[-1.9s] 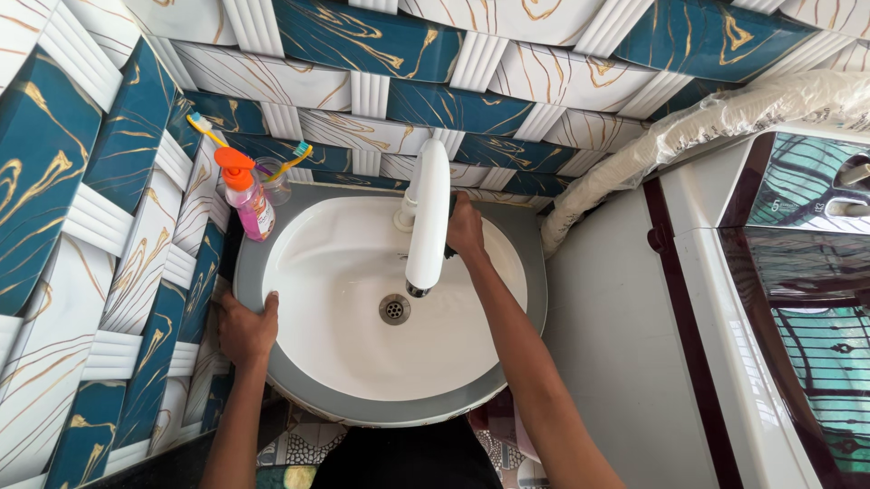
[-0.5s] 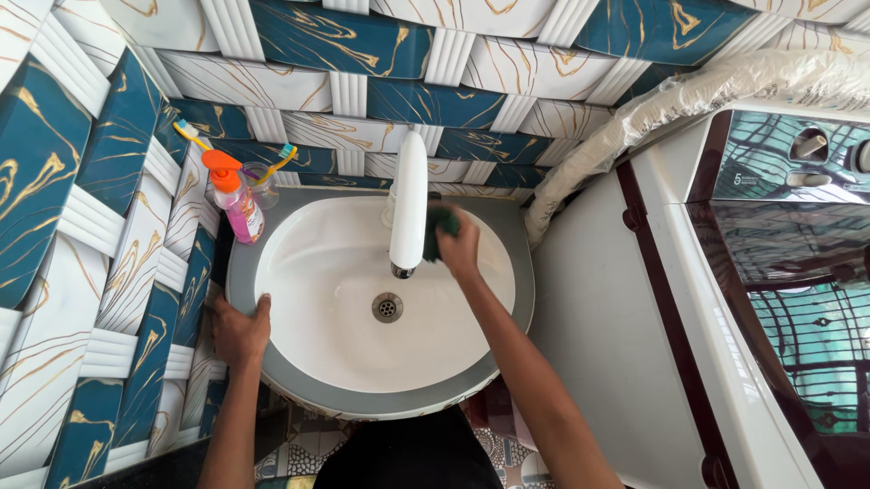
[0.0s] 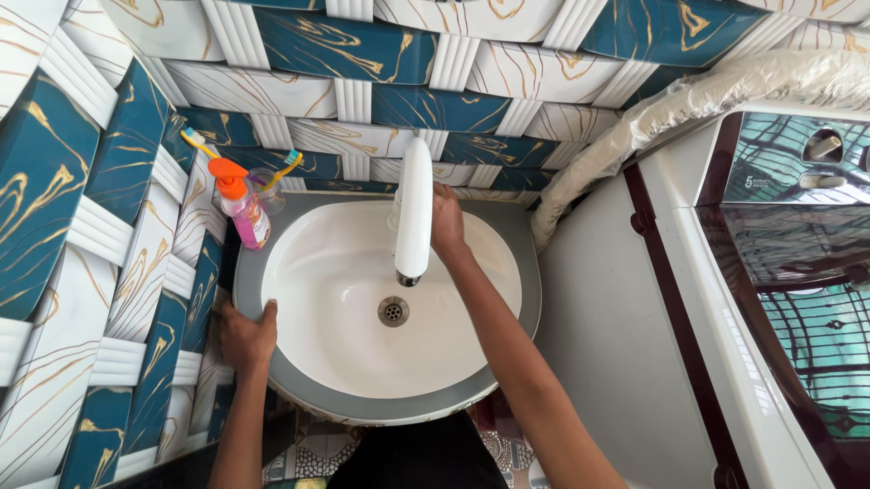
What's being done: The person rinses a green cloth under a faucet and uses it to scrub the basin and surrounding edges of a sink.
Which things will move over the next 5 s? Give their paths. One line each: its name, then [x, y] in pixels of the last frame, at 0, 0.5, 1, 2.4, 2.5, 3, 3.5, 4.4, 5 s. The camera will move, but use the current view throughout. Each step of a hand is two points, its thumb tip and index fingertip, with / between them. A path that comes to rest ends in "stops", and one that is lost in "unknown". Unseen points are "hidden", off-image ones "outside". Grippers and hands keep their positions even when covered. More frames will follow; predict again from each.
dark green cloth: [444, 220] [439, 208] [435, 196] [434, 202] [438, 200] [439, 207] [434, 221] [428, 200] [448, 205]
right hand: [418, 204]/[414, 190] [415, 234]/[415, 206] [438, 200]/[433, 175] [416, 194]/[425, 187] [418, 191]/[429, 189] [418, 189]/[429, 190] [414, 208]/[422, 211] [412, 202]/[416, 199] [452, 186]/[461, 184]

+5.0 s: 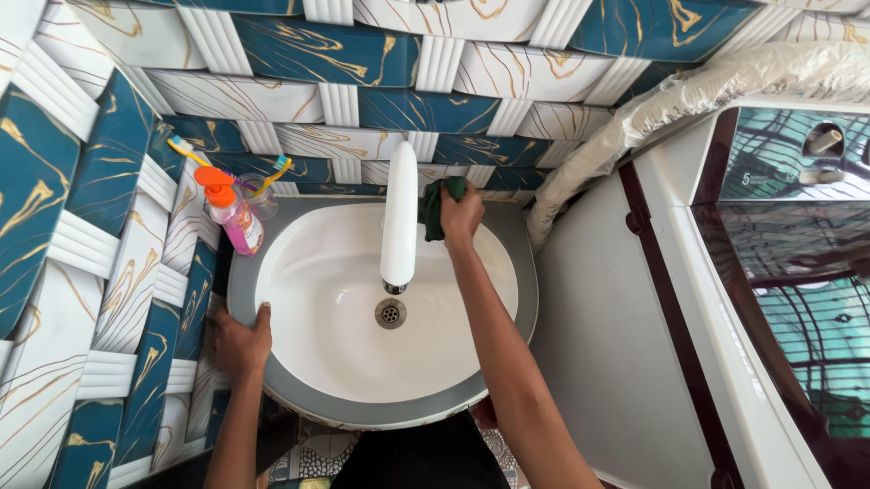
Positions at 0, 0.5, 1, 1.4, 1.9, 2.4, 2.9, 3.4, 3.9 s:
dark green cloth: [439, 205] [436, 218] [434, 233] [466, 237] [502, 243] [509, 285] [493, 260] [489, 256] [485, 252]
right hand: [442, 186]/[452, 184] [421, 191]/[421, 177] [430, 223]/[431, 203] [409, 219]/[410, 202] [511, 226]/[516, 213] [510, 279]/[525, 261] [494, 253]/[520, 245] [407, 245]/[409, 228] [488, 262]/[486, 246]

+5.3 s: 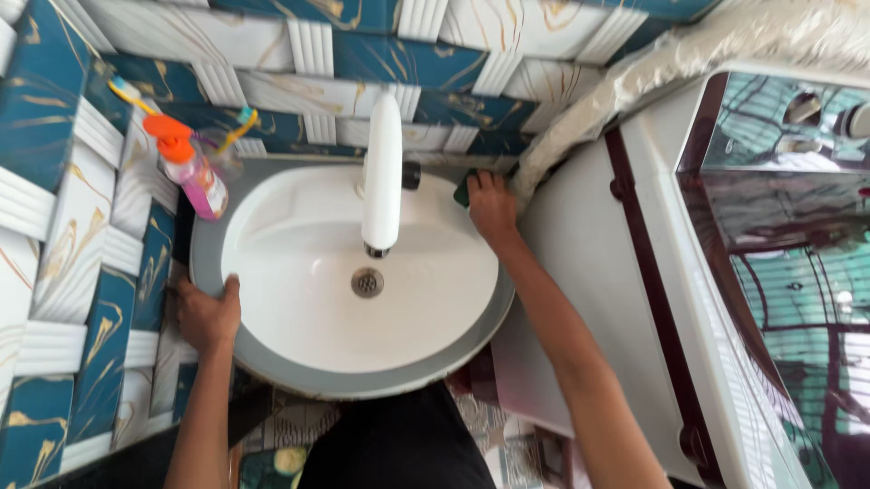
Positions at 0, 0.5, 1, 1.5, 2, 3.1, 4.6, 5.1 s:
dark green cloth: [468, 189] [505, 221] [447, 351] [359, 401] [519, 310] [449, 343] [460, 214] [480, 249]
right hand: [482, 192]/[472, 177] [483, 230]/[491, 221] [458, 359]/[463, 360] [369, 396]/[362, 381] [540, 307]/[538, 300] [459, 336]/[454, 331] [436, 252]/[454, 211] [471, 274]/[473, 266]

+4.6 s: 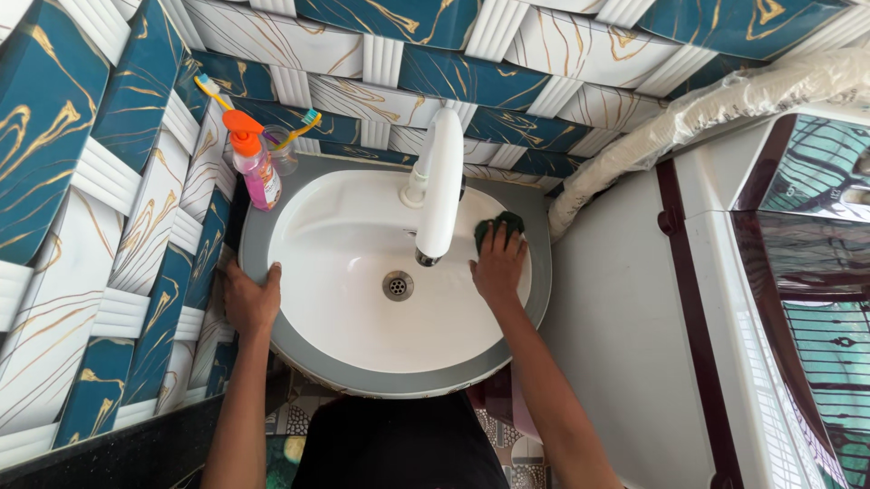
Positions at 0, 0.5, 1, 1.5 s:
dark green cloth: [499, 230] [514, 266] [380, 357] [528, 248]
right hand: [471, 264]/[493, 225] [502, 290]/[505, 282] [384, 365]/[372, 353] [527, 257]/[526, 229]

